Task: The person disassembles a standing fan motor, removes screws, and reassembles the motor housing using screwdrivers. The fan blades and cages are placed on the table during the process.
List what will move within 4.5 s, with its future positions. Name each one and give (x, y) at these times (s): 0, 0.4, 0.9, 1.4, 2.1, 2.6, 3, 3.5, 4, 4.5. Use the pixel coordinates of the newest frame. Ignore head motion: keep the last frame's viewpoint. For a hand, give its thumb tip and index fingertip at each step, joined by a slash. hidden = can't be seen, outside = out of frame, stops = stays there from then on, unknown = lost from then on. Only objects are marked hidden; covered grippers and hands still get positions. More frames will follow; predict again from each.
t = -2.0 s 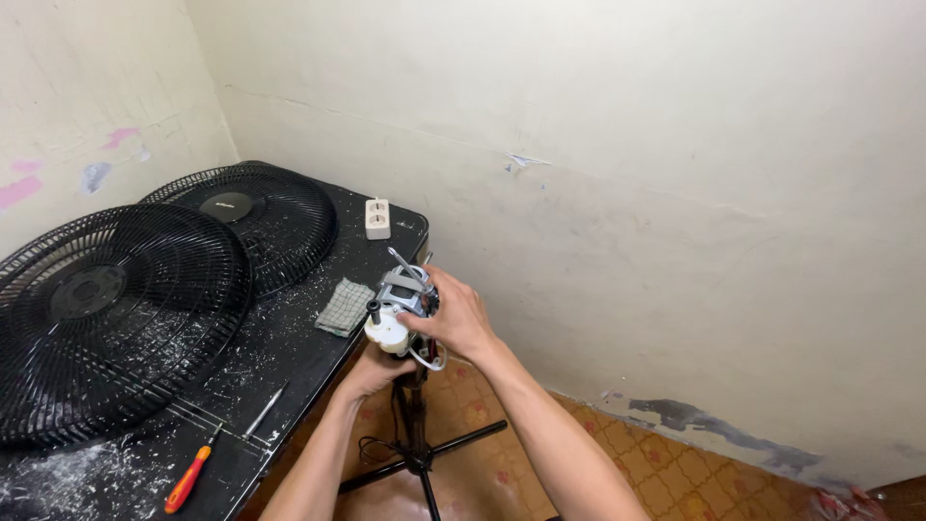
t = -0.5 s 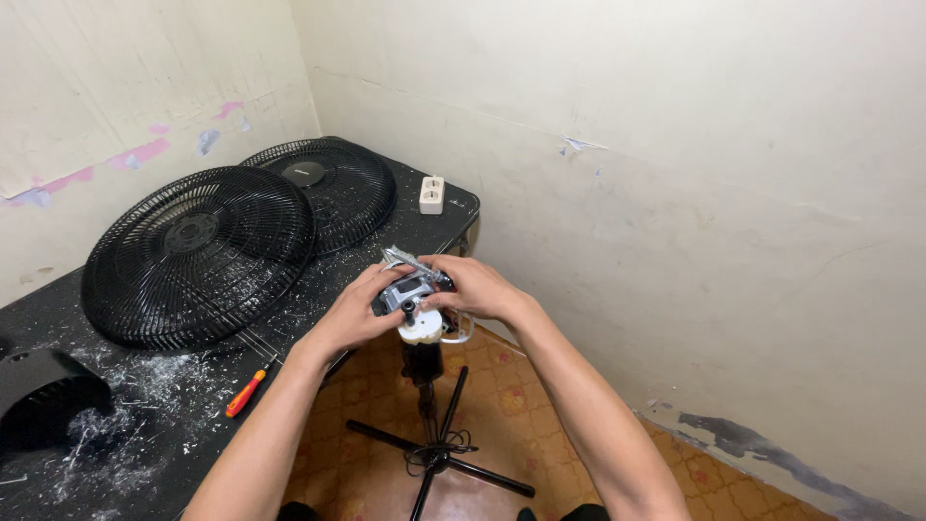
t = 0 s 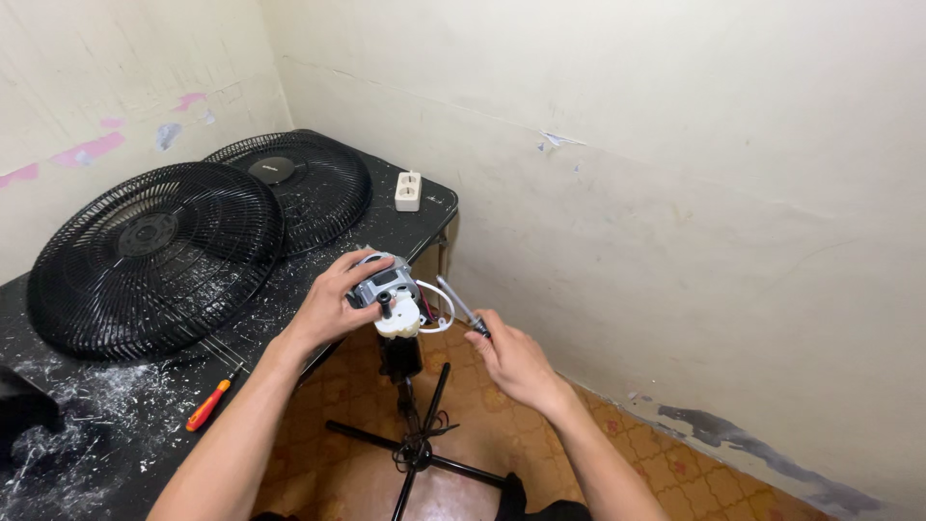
standing fan with exposed motor: (388, 288) (381, 272) (377, 263) stops
large red and black screwdriver: (479, 326) (460, 349) (447, 329) (436, 316) (429, 322) (429, 318) (440, 319) (432, 332) (422, 316) (434, 325)
left hand: (386, 305)/(389, 261) (375, 292)/(394, 267) (368, 283)/(389, 256) stops
right hand: (472, 336)/(476, 320) (458, 365)/(458, 327) (442, 337)/(448, 314) (437, 335)/(440, 311) (434, 342)/(435, 317) (434, 342)/(430, 311) (437, 327)/(447, 313) (432, 355)/(436, 318) (445, 356)/(427, 316) (431, 343)/(440, 310)

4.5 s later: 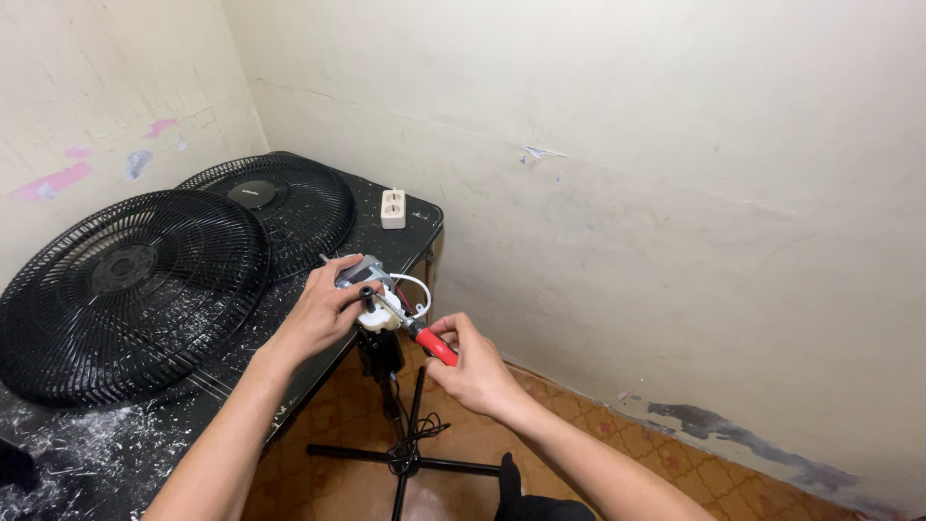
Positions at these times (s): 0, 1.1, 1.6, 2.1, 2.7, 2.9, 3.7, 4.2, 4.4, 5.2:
large red and black screwdriver: (431, 343) (440, 335) (433, 320) (442, 329) (439, 331) (448, 348) (463, 323) (480, 310) (481, 307) (476, 321)
left hand: (360, 306)/(379, 286) (362, 309)/(376, 276) (363, 309)/(375, 277) (366, 310)/(375, 276) (371, 312)/(376, 277) (377, 311)/(382, 276) (385, 308)/(382, 276) (384, 308)/(380, 278) (385, 308)/(380, 278) (375, 311)/(371, 280)
right hand: (429, 360)/(436, 327) (447, 355)/(448, 324) (472, 343)/(448, 306) (454, 351)/(461, 323) (477, 351)/(454, 317) (446, 350)/(447, 342) (476, 343)/(480, 319) (502, 310)/(505, 289) (508, 300)/(508, 283) (493, 318)/(496, 308)

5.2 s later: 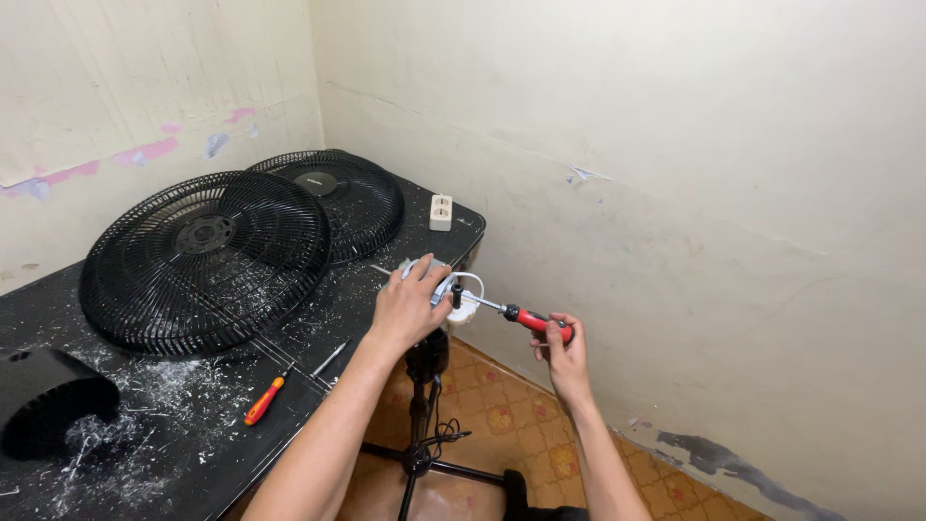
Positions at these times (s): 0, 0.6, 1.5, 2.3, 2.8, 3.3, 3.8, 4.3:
large red and black screwdriver: (532, 321) (535, 333) (432, 355) (225, 406) (201, 443) (190, 441) (179, 438) (169, 439)
small orange and yellow screwdriver: (265, 399) (265, 399) (265, 399) (265, 399) (265, 399) (257, 393) (238, 396) (231, 409)
metal screwdriver bit: (328, 359) (328, 359) (328, 359) (328, 359) (328, 359) (328, 359) (316, 347) (258, 369)
left hand: (448, 298)/(448, 269) (443, 296)/(452, 263) (440, 375)/(438, 363) (234, 385)/(221, 387) (203, 415)/(175, 438) (252, 408)/(229, 401) (253, 406)/(245, 394) (249, 424)/(231, 400)
right hand: (551, 320)/(551, 312) (536, 344)/(539, 323) (436, 381)/(453, 354) (451, 356)/(461, 310) (458, 349)/(464, 320) (343, 394)/(337, 376) (294, 383)/(297, 363) (287, 395)/(267, 387)

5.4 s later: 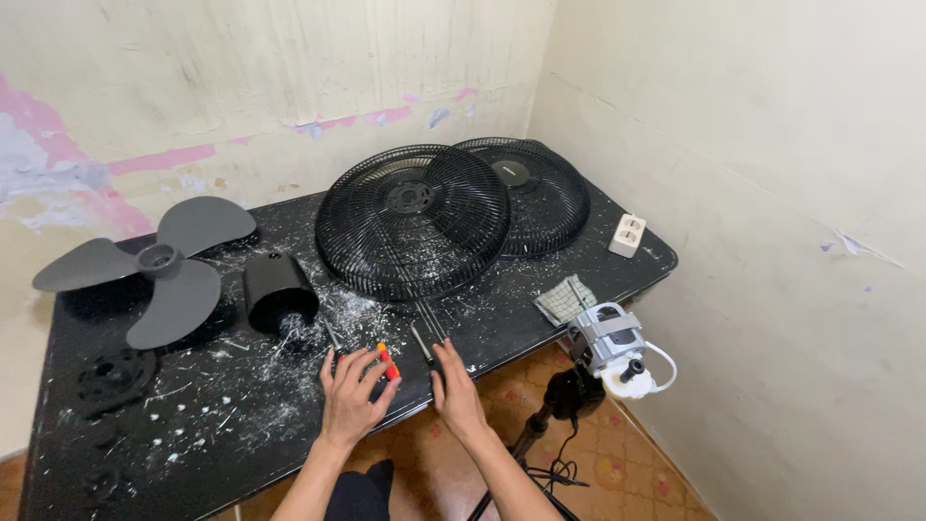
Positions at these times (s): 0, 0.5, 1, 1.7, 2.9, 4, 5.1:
large red and black screwdriver: (337, 352) (348, 372) stops
small silver screw: hidden hidden hidden hidden (510, 391) (634, 434) (663, 436)
left hand: (396, 381)/(387, 362) (269, 415)/(263, 406) (166, 477)/(152, 462) (145, 480)/(135, 476) (475, 368)/(500, 375) (578, 367)/(682, 371) (588, 419)/(548, 363)
right hand: (434, 374)/(437, 345) (381, 383)/(374, 367) (287, 426)/(268, 403) (282, 425)/(269, 400) (522, 396)/(519, 381) outside/(647, 492) (675, 440)/(678, 435)

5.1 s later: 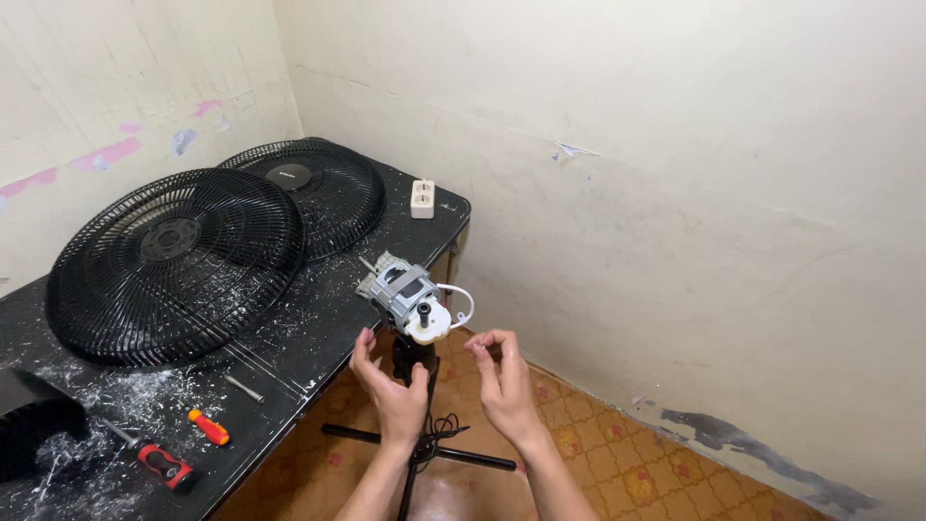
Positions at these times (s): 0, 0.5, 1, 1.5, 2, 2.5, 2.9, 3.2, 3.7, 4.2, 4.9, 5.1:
standing fan with exposed motor: (405, 292) (396, 291) (399, 293) (407, 295) (467, 293) (477, 296) (476, 288) (464, 286) (445, 281) (443, 298) (441, 293) (433, 293)
small silver screw: (469, 347) hidden hidden hidden hidden (528, 339) (529, 351) (521, 369) (476, 369) (434, 377) (431, 337) (440, 333)
left hand: (419, 365)/(364, 334) (436, 339)/(379, 299) (434, 346)/(384, 310) (443, 339)/(393, 299) (476, 344)/(474, 318) (482, 352)/(481, 330) (481, 340)/(464, 322) (463, 335)/(451, 317) (442, 345)/(406, 306) (422, 383)/(436, 373) (427, 345)/(425, 338) (434, 342)/(433, 333)
right hand: (477, 346)/(479, 341) (408, 261)/(414, 264) (414, 271)/(414, 276) (425, 269)/(420, 267) (503, 278)/(504, 284) (530, 341)/(533, 336) (537, 362)/(536, 354) (522, 376)/(526, 373) (485, 373)/(479, 363) (440, 388)/(440, 380) (444, 300)/(452, 264) (432, 298)/(440, 261)

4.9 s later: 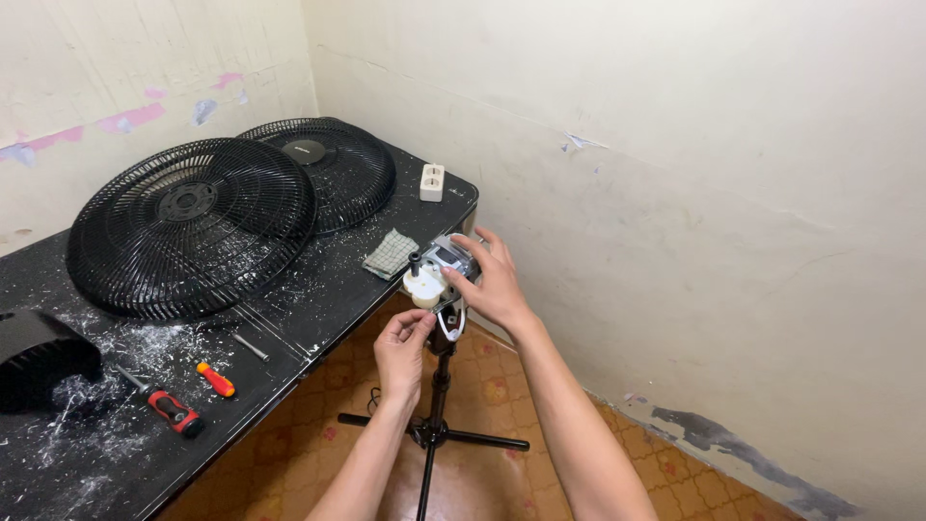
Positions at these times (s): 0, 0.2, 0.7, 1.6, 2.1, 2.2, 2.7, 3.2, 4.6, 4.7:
small silver screw: (433, 311) (441, 308) hidden hidden hidden hidden (423, 315) (440, 372) (410, 380) (408, 380)
left hand: (429, 318)/(427, 312) (435, 316)/(435, 308) (429, 313)/(428, 309) (430, 304)/(431, 304) (428, 304)/(430, 301) (430, 304)/(430, 302) (408, 330)/(409, 326) (439, 373)/(445, 361) (403, 371)/(412, 386) (400, 372)/(410, 388)

